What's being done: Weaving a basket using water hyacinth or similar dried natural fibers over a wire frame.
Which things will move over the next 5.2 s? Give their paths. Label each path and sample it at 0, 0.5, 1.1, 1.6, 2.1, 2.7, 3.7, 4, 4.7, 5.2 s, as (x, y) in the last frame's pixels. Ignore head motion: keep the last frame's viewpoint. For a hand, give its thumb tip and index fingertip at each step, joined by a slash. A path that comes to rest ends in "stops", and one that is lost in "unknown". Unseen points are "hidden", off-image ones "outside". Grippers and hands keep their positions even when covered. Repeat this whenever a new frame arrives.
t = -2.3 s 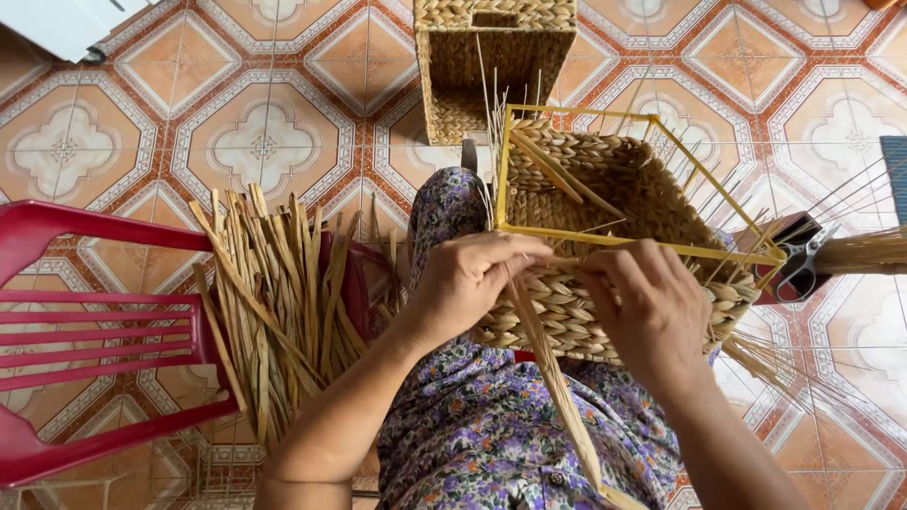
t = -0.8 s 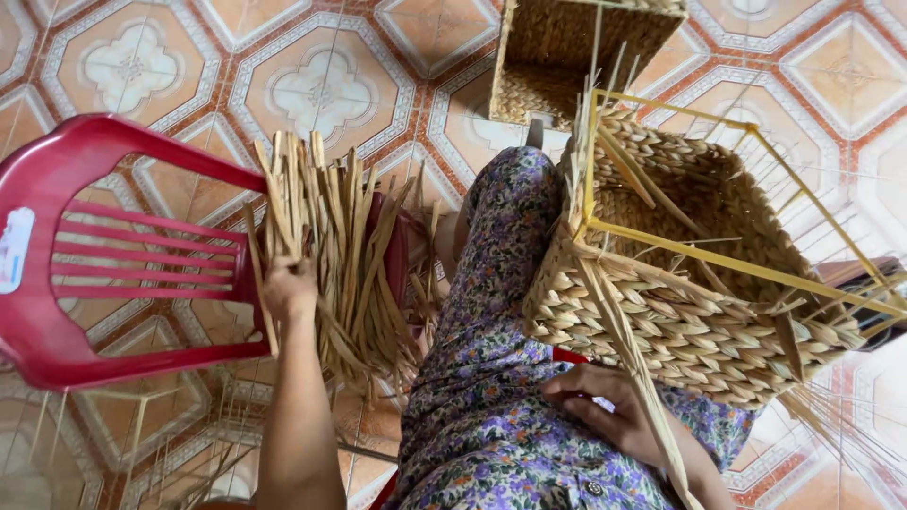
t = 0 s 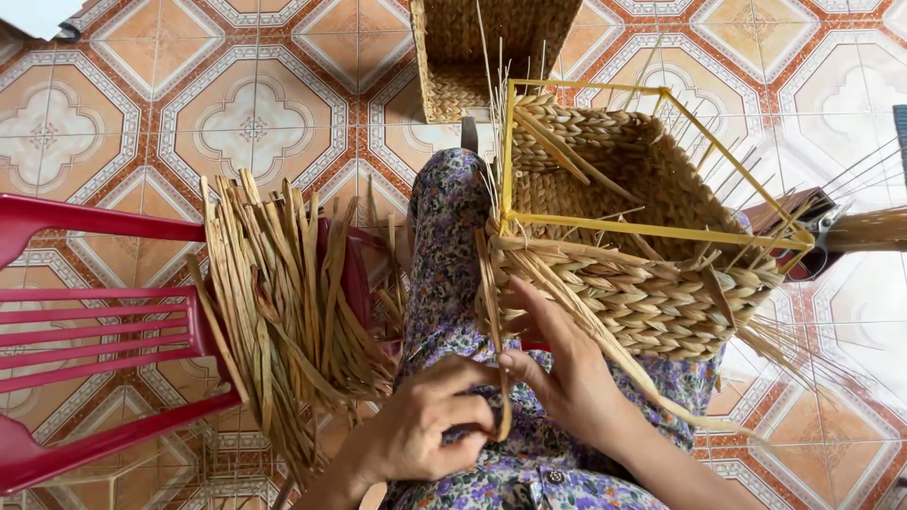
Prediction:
dried water hyacinth strand with dark tip: (624, 361) (624, 361) (624, 361) (586, 381) (591, 377) (731, 194) (635, 323) (620, 320) (603, 262) (720, 241)
dried water hyacinth strand: (496, 340) (654, 422) (602, 283) (689, 285) (665, 279) (576, 269) (650, 261) (757, 298) (824, 334) (757, 322)
left hand: (473, 431)/(477, 430) (505, 302)/(508, 293) (534, 255)/(532, 241) (514, 278)/(509, 271) (535, 241)/(527, 229) (549, 245)/(538, 238) (570, 234)/(572, 237) (535, 264)/(526, 247) (597, 280)/(600, 255) (592, 279)/(577, 272)
right hand: (502, 354)/(518, 279) (718, 339)/(705, 325) (619, 298)/(614, 265) (538, 268)/(546, 227) (559, 329)/(579, 304) (594, 280)/(595, 258) (651, 271)/(674, 259) (589, 329)/(629, 271) (642, 276)/(627, 257) (577, 256)/(589, 238)

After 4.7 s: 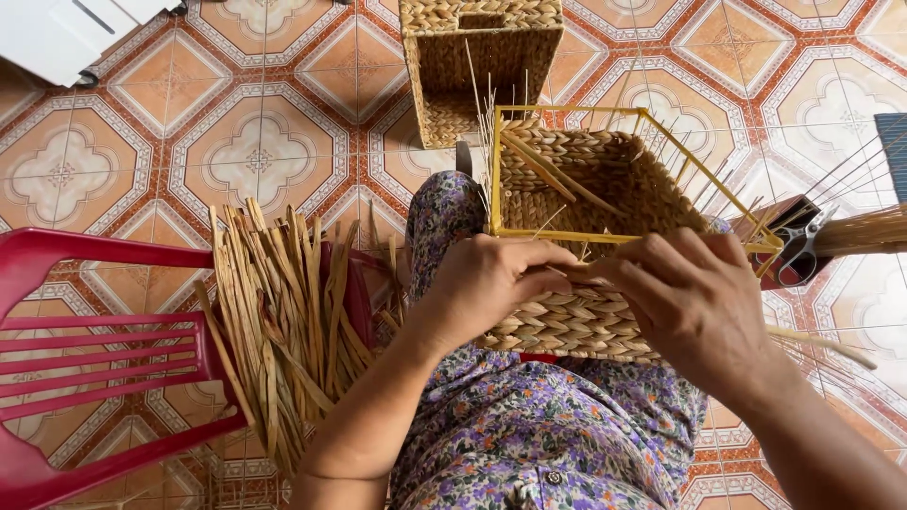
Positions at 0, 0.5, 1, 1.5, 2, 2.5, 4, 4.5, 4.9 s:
dried water hyacinth strand with dark tip: (584, 272) (692, 248) (715, 119) (756, 261) (633, 239) (670, 174) (695, 141) (679, 139) (658, 224)
dried water hyacinth strand: (787, 334) (720, 325) (674, 319) (668, 324) (682, 332) (680, 336) (690, 354) (689, 353) (674, 351)
left hand: (572, 289)/(575, 265) (567, 289)/(553, 282) (561, 250)/(553, 252) (566, 257)/(558, 246) (560, 258)/(552, 251) (561, 248)/(561, 240) (568, 260)/(568, 250) (616, 277)/(607, 250) (556, 268)/(558, 253)
right hand: (617, 284)/(601, 267) (555, 267)/(564, 250) (673, 136)/(660, 87) (583, 221)/(577, 223) (586, 212)/(554, 211) (708, 131)/(710, 106) (617, 221)/(597, 222) (622, 224)/(582, 204) (622, 260)/(619, 223)

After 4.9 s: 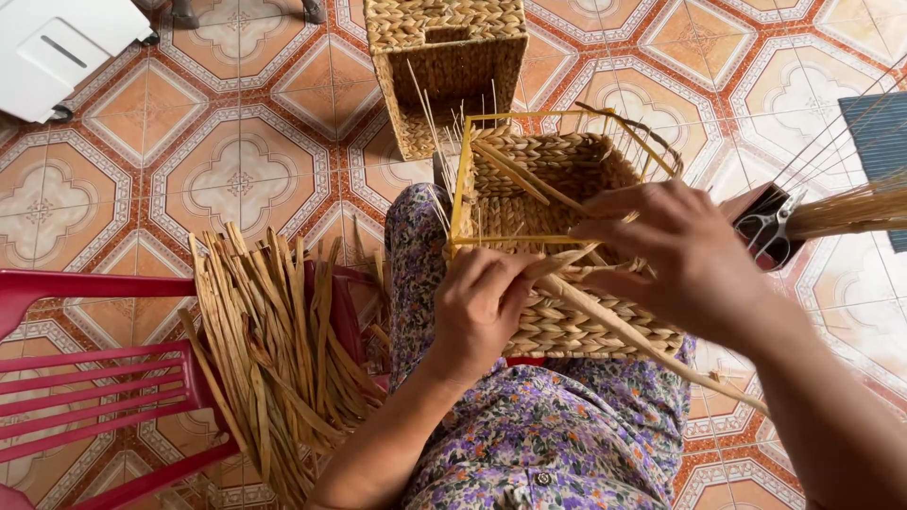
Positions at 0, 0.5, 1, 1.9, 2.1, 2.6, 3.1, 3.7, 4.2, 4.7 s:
dried water hyacinth strand with dark tip: (624, 224) (525, 315) (582, 395) (528, 406) (537, 404) (545, 403) (545, 403) (545, 403) (545, 403) (568, 403)
dried water hyacinth strand: (649, 348) (636, 341) (658, 359) (751, 281) (749, 264) (744, 287) (657, 253) (520, 263) (441, 248) (451, 283)
left hand: (532, 274)/(530, 260) (522, 259)/(517, 255) (531, 255)/(534, 245) (529, 264)/(532, 259) (531, 273)/(535, 264) (493, 255)/(485, 248) (507, 266)/(498, 253) (504, 277)/(486, 251) (483, 313)/(464, 303) (459, 352)/(483, 345)
right hand: (590, 262)/(585, 227) (556, 428)/(532, 357) (784, 391)/(773, 357) (556, 235)/(557, 211) (539, 236)/(540, 199) (538, 255)/(497, 202) (492, 219)/(492, 227) (575, 135)/(556, 140) (570, 181)/(561, 179) (527, 273)/(524, 245)

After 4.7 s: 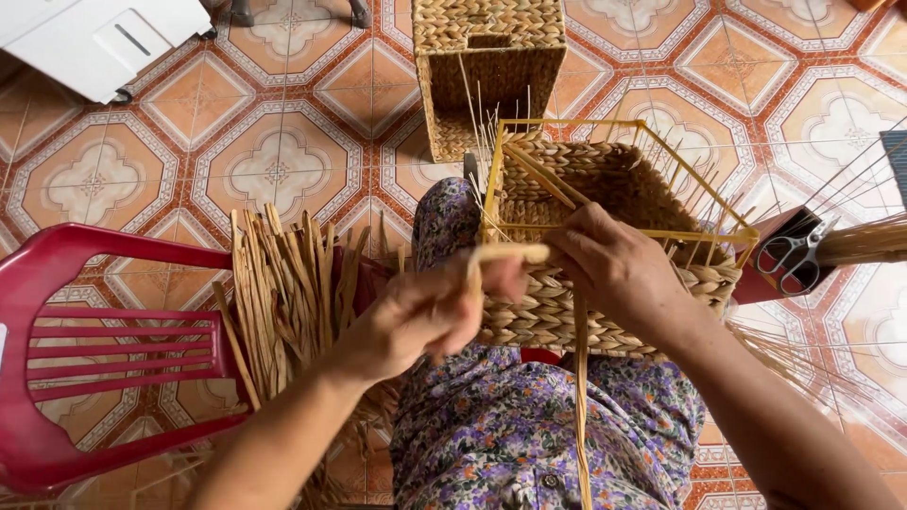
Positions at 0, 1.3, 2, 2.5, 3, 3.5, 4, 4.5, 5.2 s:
dried water hyacinth strand with dark tip: (581, 397) (596, 398) (490, 396) (520, 383) (613, 332) (410, 419) (384, 409) (388, 413) (285, 361)
dried water hyacinth strand: (482, 262) (539, 303) (522, 365) (504, 401) (505, 396) (510, 376) (550, 253) (394, 297) (487, 280)
left hand: (484, 328)/(508, 323) (534, 344)/(527, 323) (522, 469)/(493, 421) (525, 265)/(524, 237) (528, 284)/(532, 248) (488, 266)/(468, 249) (515, 294)/(524, 252) (448, 234)/(466, 226) (480, 264)/(461, 229)
right hand: (551, 266)/(549, 239) (582, 281)/(570, 263) (554, 261)/(542, 242) (560, 248)/(564, 235) (544, 240)/(543, 230) (543, 253)/(541, 242) (590, 241)/(582, 236) (524, 250)/(531, 236) (526, 256)/(514, 244)

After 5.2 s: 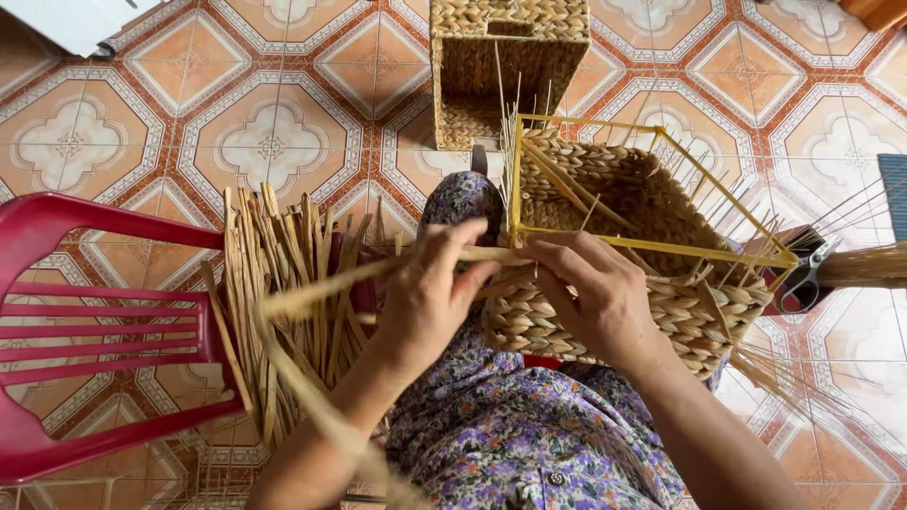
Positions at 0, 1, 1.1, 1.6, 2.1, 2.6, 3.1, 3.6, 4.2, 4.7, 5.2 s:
unfinished woven basket on yellow wire frame: (631, 252) (621, 253) (618, 252) (619, 251) (625, 252) (618, 252) (617, 254) (611, 248) (608, 249) (614, 246) (601, 238)
dried water hyacinth strand with dark tip: (283, 354) (351, 254) (356, 275) (353, 275) (387, 333) (547, 334) (510, 349) (427, 232) (354, 223) stops
dried water hyacinth strand: (503, 283) (441, 255) (465, 255) (510, 277) (449, 307) (453, 292) stops
dried water hyacinth strand: hidden hidden hidden hidden hidden hidden hidden hidden (266, 234) (221, 279) (223, 224)
left hand: (495, 265)/(479, 227) (401, 234)/(416, 263) (464, 256)/(467, 246) (498, 288)/(502, 275) (517, 257)/(530, 228) (498, 243)/(496, 238) (462, 222)/(471, 222) (384, 203)/(406, 201) (294, 243)/(279, 243) (144, 225)/(146, 227) (10, 227)/outside
right hand: (543, 260)/(534, 247) (518, 256)/(522, 233) (520, 249)/(526, 229) (524, 253)/(530, 237) (549, 271)/(528, 229) (729, 284)/(719, 284) (746, 284)/(735, 292) (739, 286)/(731, 293) (737, 284)/(729, 290) (734, 275)/(722, 285) (594, 272)/(600, 246)

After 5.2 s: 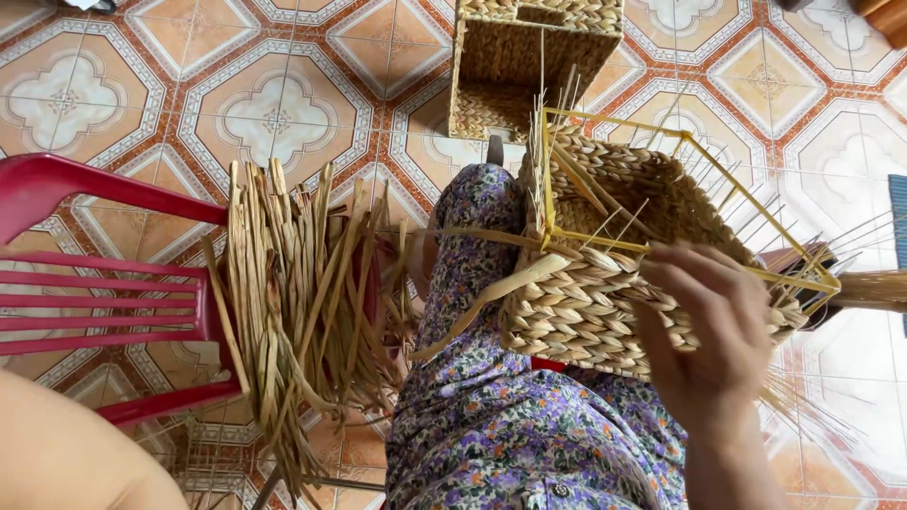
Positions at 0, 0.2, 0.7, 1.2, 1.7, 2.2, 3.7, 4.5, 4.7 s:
unfinished woven basket on yellow wire frame: (649, 255) (649, 255) (652, 255) (653, 258) (655, 258) (655, 260) (587, 245) (572, 245) (564, 250)
dried water hyacinth strand with dark tip: (475, 234) (475, 234) (448, 209) (453, 209) (460, 213) (468, 217) (527, 321) (536, 316) (675, 292)
dried water hyacinth strand: (485, 296) (485, 296) (485, 296) (485, 296) (485, 296) (524, 280) (704, 242) (653, 291) (707, 270)
dried water hyacinth strand: (241, 210) (256, 158) (337, 319) (342, 326) (362, 275) (368, 282) (624, 389) (626, 377) (636, 387)
left hand: (14, 199)/outside (243, 196)/(191, 165) (516, 246)/(524, 229) (534, 243)/(541, 237) (540, 264)/(537, 247) (528, 297)/(528, 224) (428, 206)/(427, 189) (534, 217)/(542, 200) (674, 284)/(678, 279)
right hand: (637, 290)/(649, 265) (555, 260)/(556, 204) (564, 241)/(555, 204) (571, 240)/(560, 204) (575, 257)/(563, 205) (569, 262)/(557, 213) (781, 267)/(788, 258) (736, 268)/(750, 254) (734, 271)/(744, 262)

